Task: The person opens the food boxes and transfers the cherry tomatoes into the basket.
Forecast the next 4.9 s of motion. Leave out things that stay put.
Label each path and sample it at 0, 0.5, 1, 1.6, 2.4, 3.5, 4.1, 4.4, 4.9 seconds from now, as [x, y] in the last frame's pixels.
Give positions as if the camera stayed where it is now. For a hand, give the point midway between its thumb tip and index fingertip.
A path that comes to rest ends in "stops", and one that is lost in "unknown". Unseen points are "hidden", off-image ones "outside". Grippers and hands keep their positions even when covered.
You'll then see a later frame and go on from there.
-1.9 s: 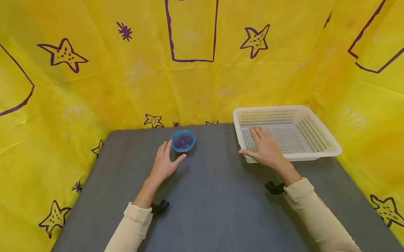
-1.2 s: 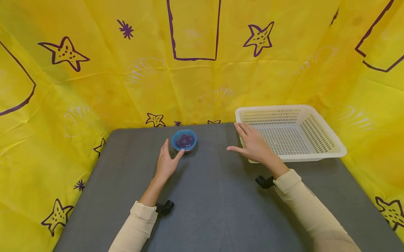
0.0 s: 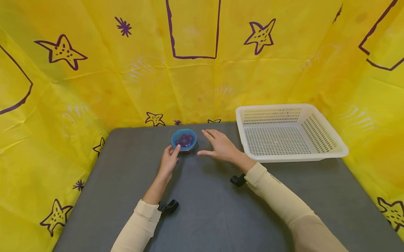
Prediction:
right hand: [197, 142] [190, 145] [186, 147] [186, 148] [188, 148] [186, 146] stops

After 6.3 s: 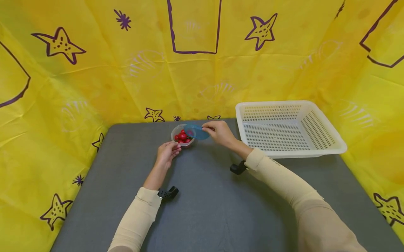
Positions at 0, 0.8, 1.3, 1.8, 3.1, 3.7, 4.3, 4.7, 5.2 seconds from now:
blue plastic lid: [196, 132] [206, 143] [210, 155] [212, 167] [213, 180] stops
right hand: [199, 129] [210, 136] [212, 146] [212, 157] [217, 166] [214, 159] [209, 145] [205, 136] [197, 130]

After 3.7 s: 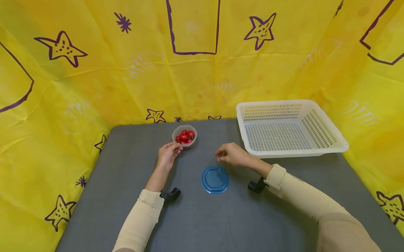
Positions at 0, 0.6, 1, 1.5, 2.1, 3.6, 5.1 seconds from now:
right hand: [215, 159] [210, 145] [205, 136] [198, 131] [188, 131] [177, 139] [178, 135]

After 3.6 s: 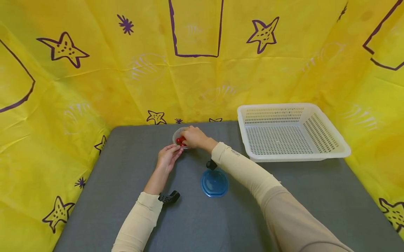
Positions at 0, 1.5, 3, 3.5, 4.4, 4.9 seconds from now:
red cherry tomato: [183, 139] [185, 135] [193, 122] [200, 118] [225, 110] [241, 107]
right hand: [178, 141] [179, 136] [187, 125] [194, 120] [222, 111] [238, 108]

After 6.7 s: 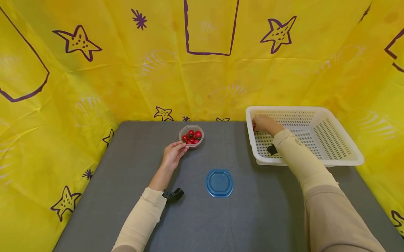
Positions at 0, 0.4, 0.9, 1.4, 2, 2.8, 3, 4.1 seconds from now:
right hand: [253, 129] [255, 125] [256, 122] [253, 115] [236, 110] [210, 122] [205, 123] [194, 137]

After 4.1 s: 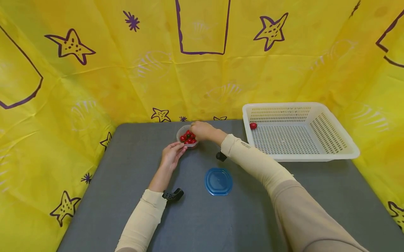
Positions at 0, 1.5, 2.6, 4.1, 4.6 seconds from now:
red cherry tomato: [194, 134] hidden [196, 127] [217, 106] [229, 104]
right hand: [191, 137] [190, 137] [193, 130] [212, 109] [225, 105]

